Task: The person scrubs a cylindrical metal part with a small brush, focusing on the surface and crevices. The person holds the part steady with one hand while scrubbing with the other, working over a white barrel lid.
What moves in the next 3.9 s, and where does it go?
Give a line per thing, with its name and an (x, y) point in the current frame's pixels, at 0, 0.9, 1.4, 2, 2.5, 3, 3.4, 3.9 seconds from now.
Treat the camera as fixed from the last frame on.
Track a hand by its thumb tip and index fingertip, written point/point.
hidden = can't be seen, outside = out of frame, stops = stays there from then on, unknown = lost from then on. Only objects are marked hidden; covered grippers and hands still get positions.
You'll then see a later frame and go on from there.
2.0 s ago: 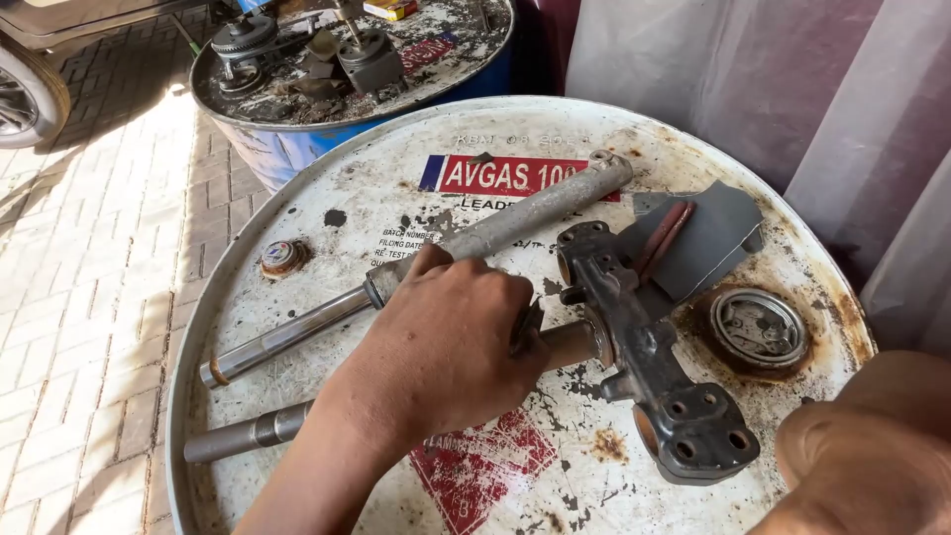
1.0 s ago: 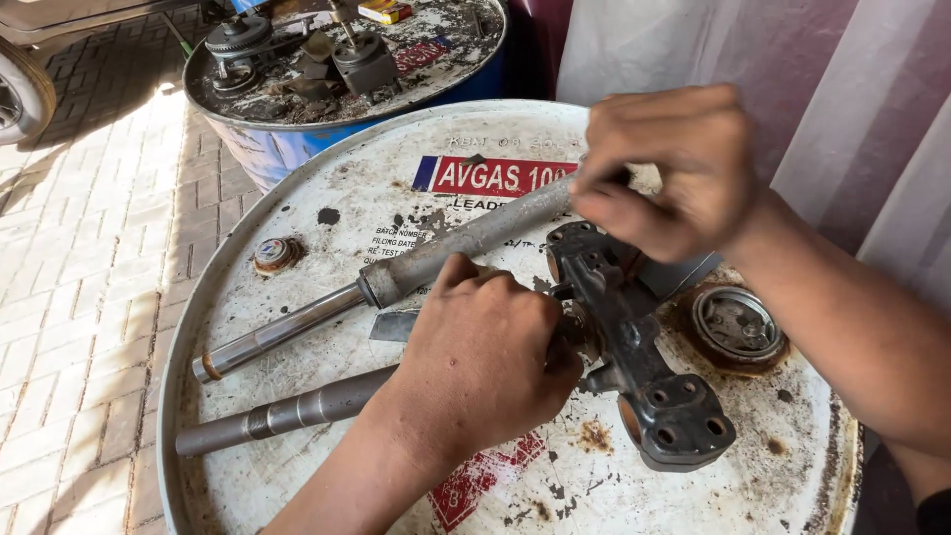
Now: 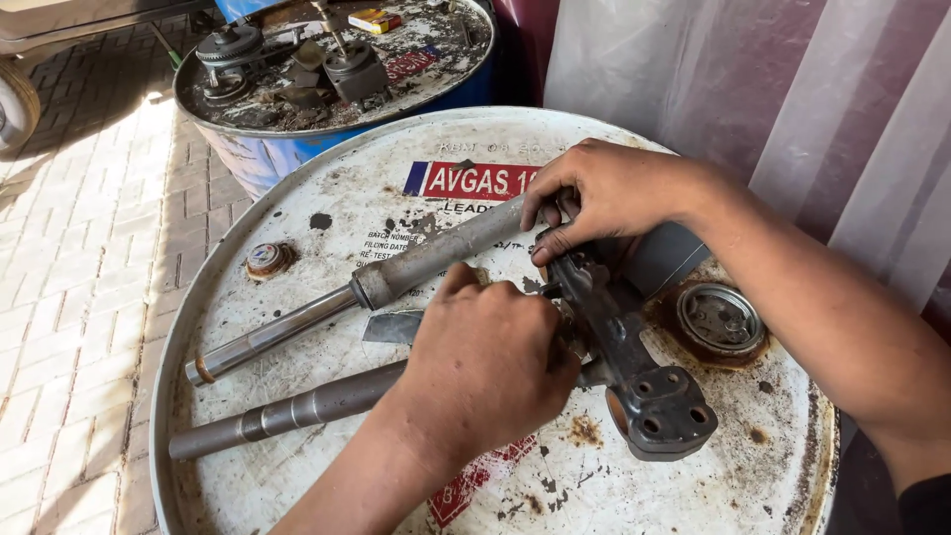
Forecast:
small folded piece of sandpaper: (556, 348) (543, 342) (551, 342) (547, 350) (460, 358) (510, 352) (506, 350) (493, 347)
steel steering stem with black fork clamp: (572, 330) (564, 328) (570, 326) (562, 330) (539, 341) stops
left hand: (559, 347)/(525, 364) (556, 343)/(521, 376) (551, 347)/(517, 371) (549, 356)/(515, 369) (460, 364)/(434, 402) (496, 356)/(479, 388) (493, 356)/(473, 394) (495, 351)/(468, 380)
right hand: (540, 267)/(527, 237) (539, 265)/(522, 235) (539, 266)/(523, 234) (539, 266)/(522, 234) (540, 266)/(520, 234) (538, 266)/(520, 235) (538, 267)/(522, 236) (522, 265)/(504, 236)

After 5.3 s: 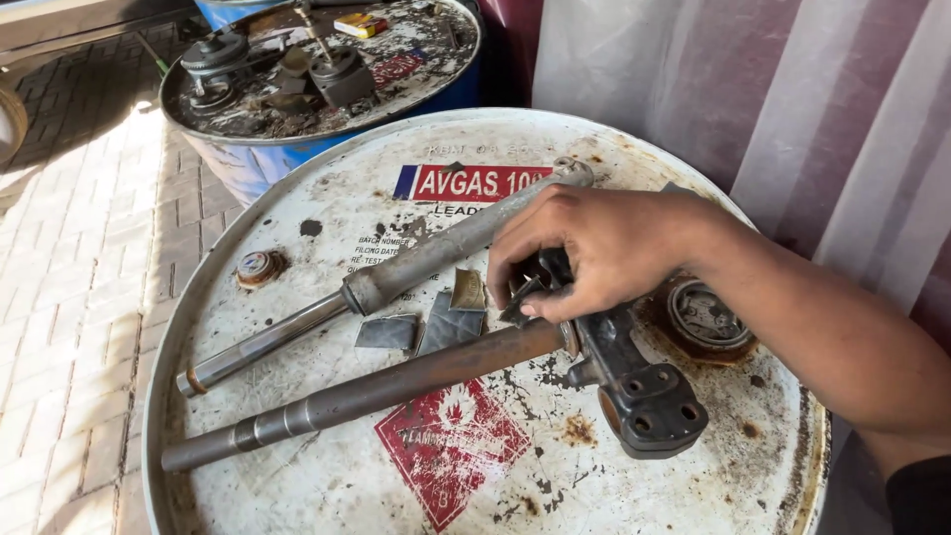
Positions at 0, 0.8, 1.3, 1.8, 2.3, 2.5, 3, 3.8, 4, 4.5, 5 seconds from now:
small folded piece of sandpaper: (520, 305) (519, 329) (509, 344) (511, 349) (533, 345) (486, 361) (503, 350) (481, 368) (486, 366) (461, 349) (486, 356)
steel steering stem with black fork clamp: (529, 340) (529, 340) (483, 360) (475, 361) (486, 361) (456, 370) (462, 370) (462, 370) (465, 369) (512, 354) (514, 361)
left hand: (500, 259)/(497, 262) (463, 335)/(475, 316) (432, 434)/(437, 359) (424, 426)/(437, 364) (431, 429)/(444, 358) (430, 428)/(441, 368) (432, 427)/(437, 365) (431, 423)/(450, 357) (433, 424)/(447, 366) (438, 422)/(460, 352) (438, 422)/(463, 354)
right hand: (530, 317)/(502, 312) (520, 358)/(493, 354) (512, 367)/(502, 373) (512, 386)/(510, 377) (528, 379)/(519, 368) (498, 388)/(485, 376) (506, 389)/(496, 376) (496, 377)/(482, 370) (505, 374)/(490, 370) (472, 354)/(450, 348) (498, 357)/(463, 363)

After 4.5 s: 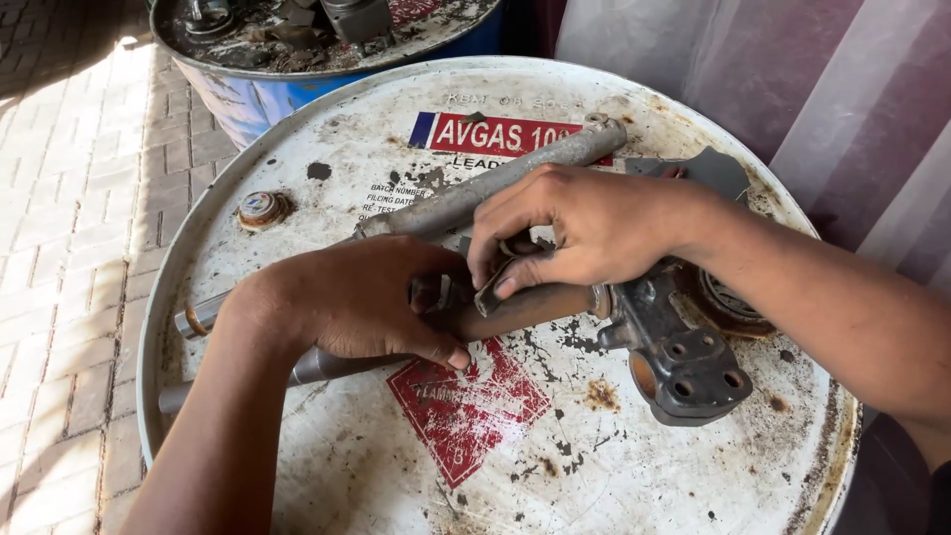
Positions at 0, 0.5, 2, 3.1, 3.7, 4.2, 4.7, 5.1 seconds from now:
small folded piece of sandpaper: (492, 293) (515, 303) (463, 291) (513, 298) (520, 304) (525, 309) (513, 302) (529, 302)
steel steering stem with black fork clamp: (541, 305) (541, 312) (521, 313) (535, 311) (455, 323) (488, 318) stops
right hand: (503, 300)/(480, 292) (528, 305)/(490, 310) (481, 310)/(474, 299) (529, 306)/(498, 304) (521, 332)/(478, 331) (534, 324)/(493, 315) (524, 319)/(486, 302) (526, 329)/(492, 312)

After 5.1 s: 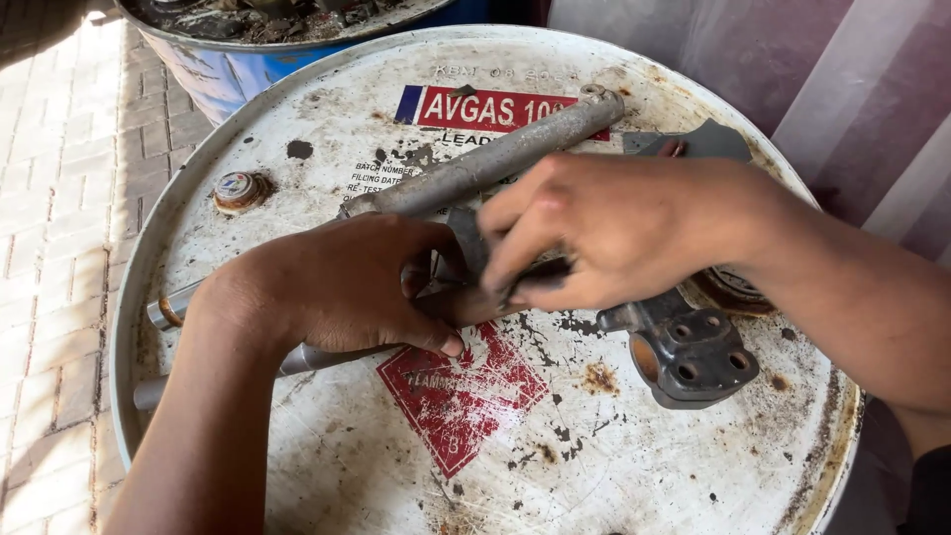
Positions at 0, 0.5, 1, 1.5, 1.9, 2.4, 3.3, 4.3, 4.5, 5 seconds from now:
small folded piece of sandpaper: (523, 285) (481, 304) (486, 301) (528, 290) (510, 293) (510, 274) (518, 288) (462, 301) (494, 295) (523, 291)
steel steering stem with black fork clamp: (481, 305) (643, 317) (640, 316) (476, 303) (468, 306) (523, 295) (494, 302) (510, 305) (533, 295) (495, 300)
left hand: (458, 357)/(471, 285) (450, 357)/(471, 299) (437, 351)/(464, 296) (438, 351)/(466, 285) (447, 353)/(467, 289) stops
right hand: (520, 314)/(484, 297) (488, 322)/(452, 308) (493, 331)/(459, 322) (520, 321)/(501, 321) (513, 323)/(481, 300) (515, 288)/(520, 290) (519, 301)/(519, 296) (474, 317)/(501, 298) (500, 309)/(506, 296) (528, 301)/(527, 292)

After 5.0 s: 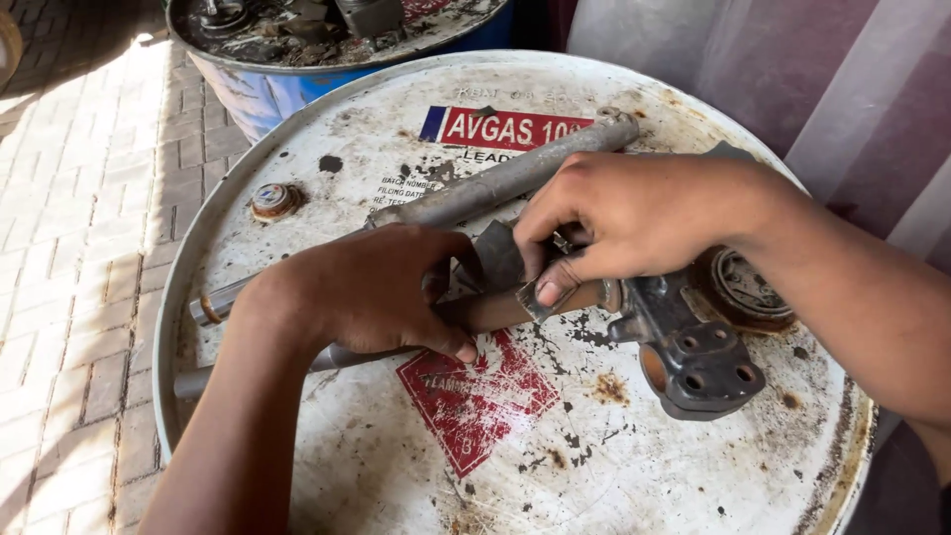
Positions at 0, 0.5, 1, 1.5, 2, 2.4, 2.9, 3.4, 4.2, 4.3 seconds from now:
small folded piece of sandpaper: (538, 300) (555, 294) (534, 193) (549, 185) (543, 290) (552, 297) (547, 308) (561, 286) (565, 283) (557, 309)
steel steering stem with black fork clamp: (511, 308) (522, 307) (544, 298) (554, 294) (516, 303) (523, 303) (517, 308) (537, 301) (540, 297) (535, 302)
left hand: (465, 361)/(489, 287) (481, 356)/(477, 293) (556, 262)/(514, 236) (507, 305)/(495, 251) (472, 338)/(466, 282) (475, 339)/(471, 281) (479, 340)/(471, 294) (480, 337)/(474, 285) stops
right hand: (543, 309)/(542, 302) (557, 294)/(544, 285) (537, 203)/(536, 185) (548, 197)/(548, 181) (559, 305)/(557, 296) (567, 316)/(562, 302) (554, 322)/(545, 308) (578, 290)/(567, 279) (580, 297)/(582, 282) (569, 321)/(577, 297)

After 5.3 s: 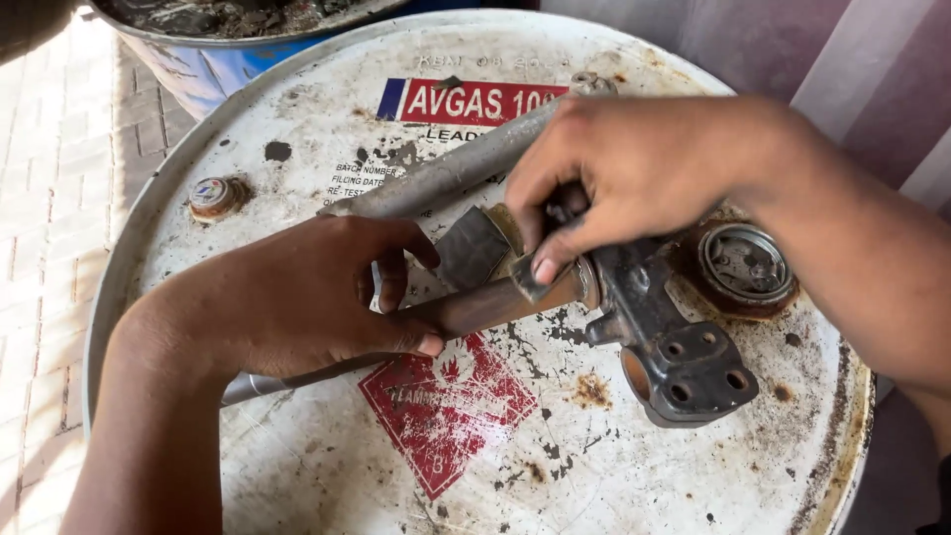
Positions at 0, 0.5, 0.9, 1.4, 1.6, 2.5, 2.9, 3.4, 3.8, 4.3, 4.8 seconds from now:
small folded piece of sandpaper: (532, 278) (528, 316) (526, 273) (533, 293) (530, 273) (531, 289) (531, 279) (533, 306) (529, 290) (515, 271) (516, 312)
steel steering stem with black fork clamp: (507, 297) (501, 303) (510, 296) (505, 301) (510, 300) (506, 299) (506, 301) (505, 301) (500, 301) (502, 303) (489, 306)
right hand: (551, 289)/(550, 270) (541, 324)/(557, 292) (546, 287)/(557, 270) (545, 290)/(549, 275) (546, 280)/(546, 268) (539, 314)/(557, 283) (545, 292)/(548, 273) (548, 306)/(553, 285) (545, 306)/(555, 284) (536, 278)/(539, 260) (533, 320)/(537, 293)

